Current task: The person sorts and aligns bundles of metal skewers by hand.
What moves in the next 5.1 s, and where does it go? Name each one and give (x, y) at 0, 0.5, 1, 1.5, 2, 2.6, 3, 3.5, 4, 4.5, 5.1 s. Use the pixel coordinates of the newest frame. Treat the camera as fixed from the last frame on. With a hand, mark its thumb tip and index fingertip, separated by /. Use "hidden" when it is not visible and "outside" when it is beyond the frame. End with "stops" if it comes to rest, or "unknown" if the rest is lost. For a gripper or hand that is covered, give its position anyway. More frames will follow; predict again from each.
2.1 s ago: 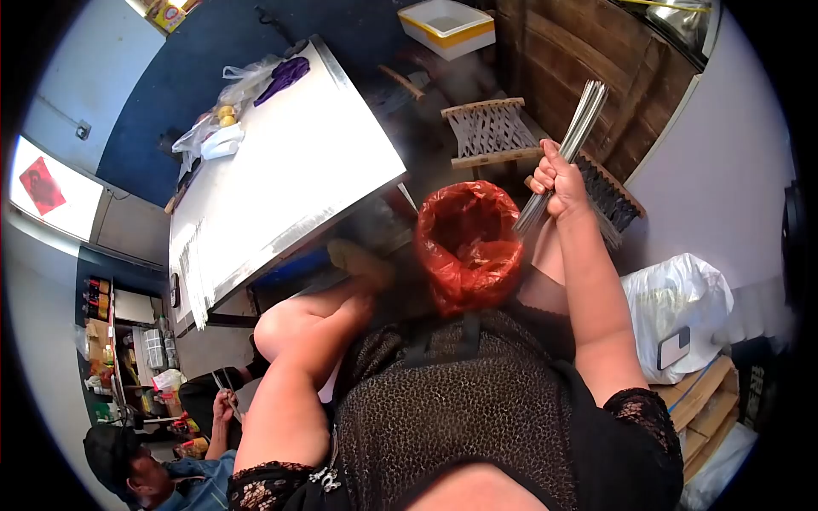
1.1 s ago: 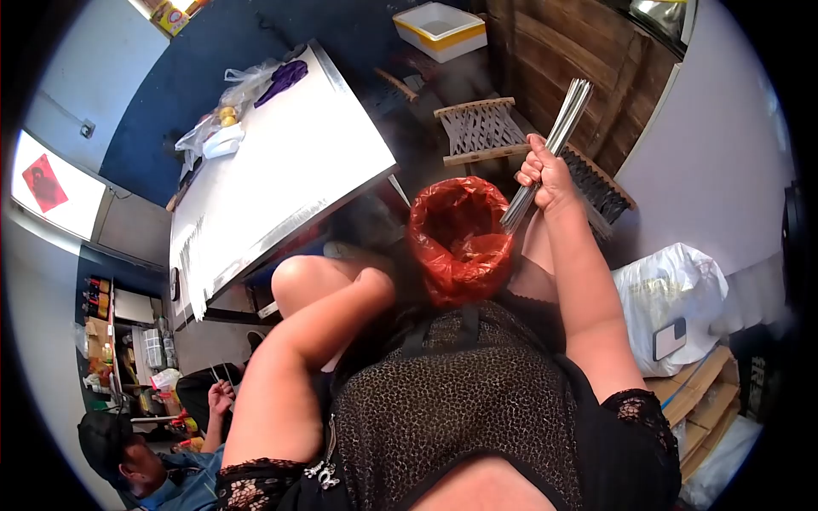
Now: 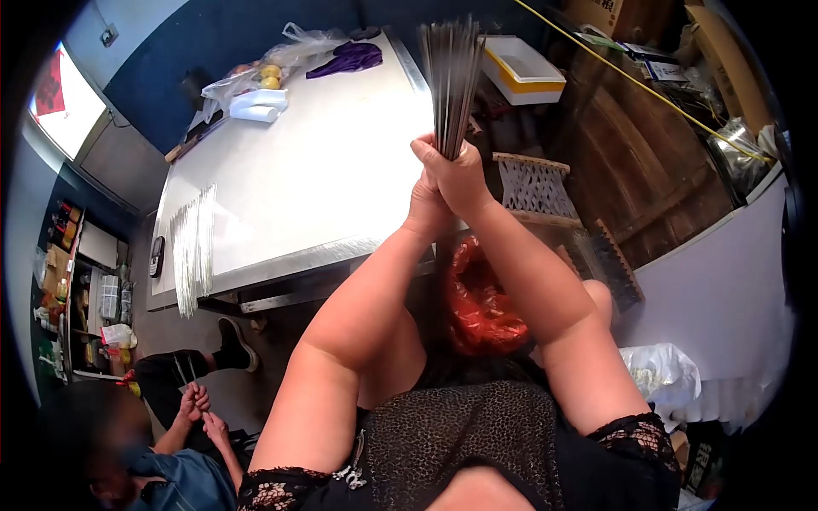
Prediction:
bundle of metal skewers: (450, 115) (501, 176) (446, 249) (437, 268) (422, 267) (421, 271) (422, 272) (423, 273) stops
left hand: (455, 163)/(453, 146) (510, 272)/(501, 271) (467, 295)/(470, 291) (453, 297)/(457, 296) (440, 299)/(446, 295) (441, 302)/(445, 298) (442, 301)/(446, 296) stops
right hand: (418, 147)/(418, 149) (487, 197)/(472, 182) (459, 229)/(438, 250) (458, 272)/(453, 280) (454, 267)/(447, 272) (445, 277)/(443, 284) (450, 277)/(449, 285) (445, 278)/(445, 282) (448, 276)/(448, 283) (460, 274)/(457, 282) (447, 276)/(450, 284)

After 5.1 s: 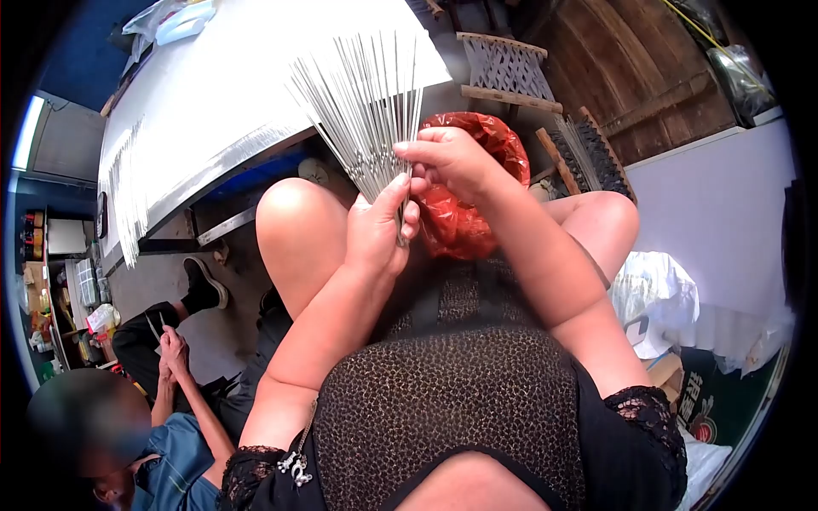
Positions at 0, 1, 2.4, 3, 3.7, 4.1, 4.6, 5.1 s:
bundle of metal skewers: (374, 138) (357, 138) (351, 141) (351, 145) stops
left hand: (404, 177)/(410, 171) (375, 175)/(383, 166) (386, 184)/(382, 168) (377, 181)/(379, 164) (376, 186)/(379, 165) (372, 185)/(378, 167) (373, 185)/(379, 164) (386, 191)/(381, 168)
right hand: (402, 146)/(406, 157) (377, 149)/(372, 156) (371, 160)/(366, 163) stops

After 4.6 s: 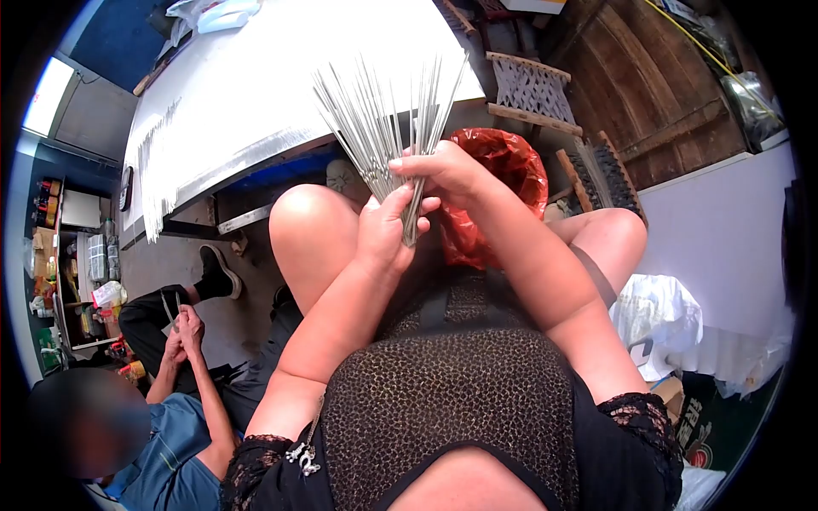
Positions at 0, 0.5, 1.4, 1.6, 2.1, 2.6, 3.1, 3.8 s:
bundle of metal skewers: (394, 149) (392, 149) (476, 151) (543, 151) (542, 173) stops
left hand: (407, 185)/(412, 167) (418, 191)/(415, 170) (468, 224)/(464, 239) (505, 230)/(494, 257) (495, 245)/(501, 222) (503, 240)/(500, 226) stops
right hand: (401, 169)/(398, 167) (405, 167)/(397, 164) (469, 180)/(436, 143) (520, 172)/(491, 147) (494, 204)/(494, 210) (520, 193)/(513, 189) stops

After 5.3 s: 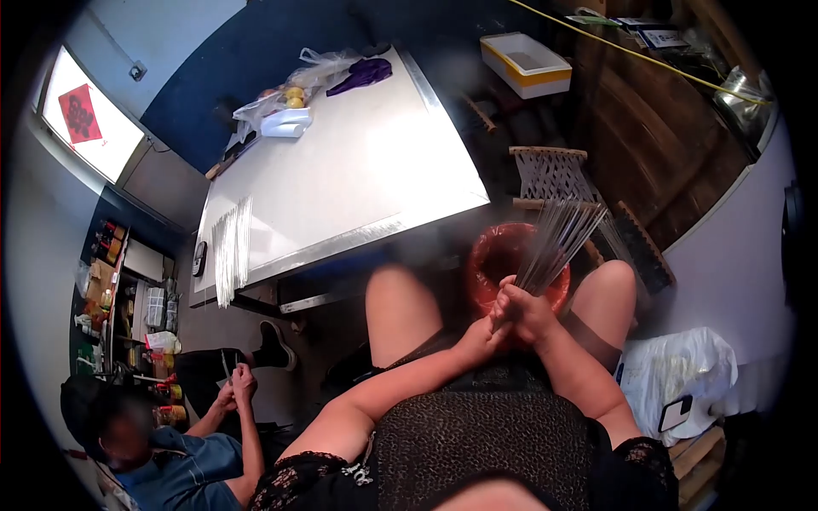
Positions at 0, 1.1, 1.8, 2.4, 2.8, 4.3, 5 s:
bundle of metal skewers: (538, 266) (431, 76) (407, 121) (421, 113) (435, 112) (444, 196) (418, 139)
left hand: (509, 326)/(510, 317) (450, 166)/(448, 155) (443, 178)/(437, 161) (443, 182)/(442, 168) (443, 178)/(441, 166) (473, 285)/(475, 280) (464, 171)/(453, 154)
right hand: (509, 289)/(505, 283) (390, 109)/(390, 109) (385, 147)/(389, 147) (395, 144)/(398, 145) (402, 139)/(403, 142) (422, 224)/(424, 224) (397, 158)/(400, 155)

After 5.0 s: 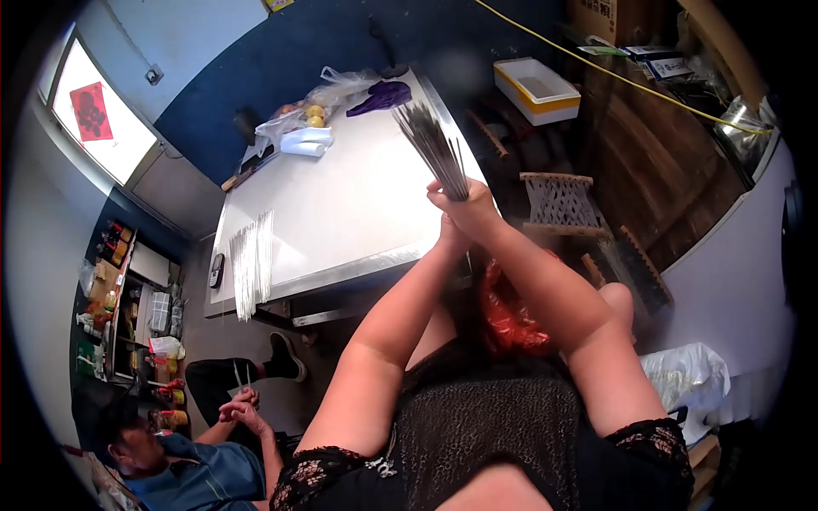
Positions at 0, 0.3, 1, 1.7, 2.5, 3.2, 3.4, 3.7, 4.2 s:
bundle of metal skewers: (447, 172) (456, 158) (457, 267) (448, 265) (446, 275) stops
left hand: (485, 203)/(476, 186) (489, 216)/(483, 198) (478, 310)/(483, 308) (461, 293)/(467, 289) (462, 306)/(469, 299) stops
right hand: (431, 192)/(432, 189) (442, 186)/(443, 181) (443, 266)/(443, 275) (467, 276)/(462, 279) (468, 281)/(465, 285) stops

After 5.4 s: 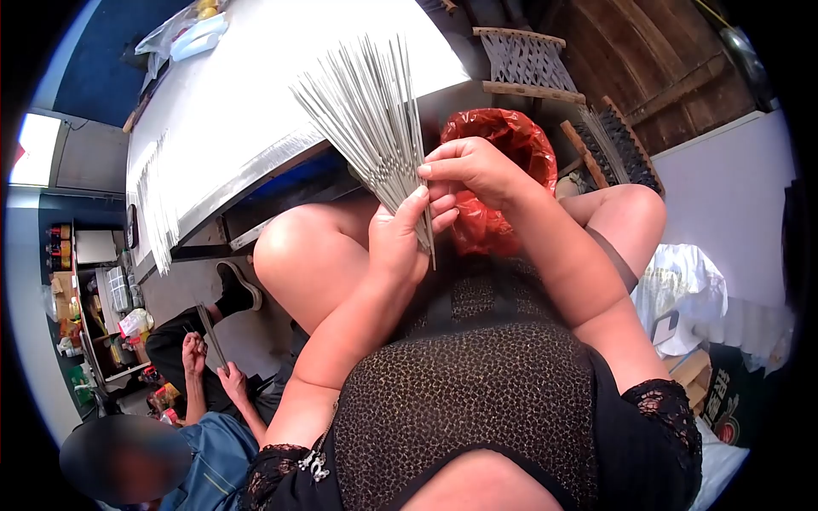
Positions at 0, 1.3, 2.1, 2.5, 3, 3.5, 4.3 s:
right hand: (425, 166)/(423, 170) (419, 132)/(422, 143) (417, 156)/(419, 164) (420, 155)/(423, 161) (417, 170)/(421, 179) (418, 165)/(427, 169) (414, 162)/(418, 167)

